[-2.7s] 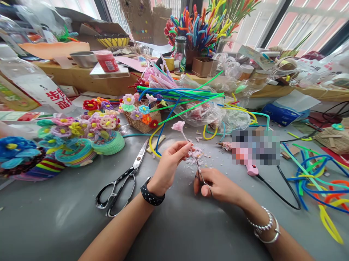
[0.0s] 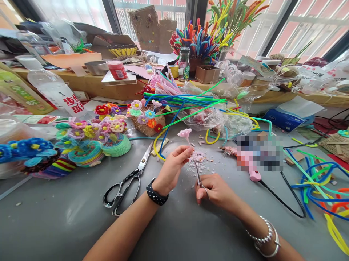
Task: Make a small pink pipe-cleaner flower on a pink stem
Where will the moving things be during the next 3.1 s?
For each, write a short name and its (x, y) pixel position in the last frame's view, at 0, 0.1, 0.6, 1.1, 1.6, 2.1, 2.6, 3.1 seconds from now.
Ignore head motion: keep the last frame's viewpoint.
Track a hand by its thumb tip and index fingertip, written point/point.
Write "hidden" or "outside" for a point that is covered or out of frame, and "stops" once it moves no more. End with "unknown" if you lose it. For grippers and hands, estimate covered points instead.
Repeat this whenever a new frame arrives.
small metal scissors: (199, 178) (199, 177) (201, 176) (203, 179) (201, 177) (203, 178) (202, 176) (208, 170)
right hand: (197, 192)/(198, 205) (195, 189)/(199, 205) (198, 189)/(201, 206) (207, 198)/(200, 205) (194, 185)/(201, 202) (206, 195)/(198, 203) (196, 185)/(204, 204) (216, 167)/(204, 201)

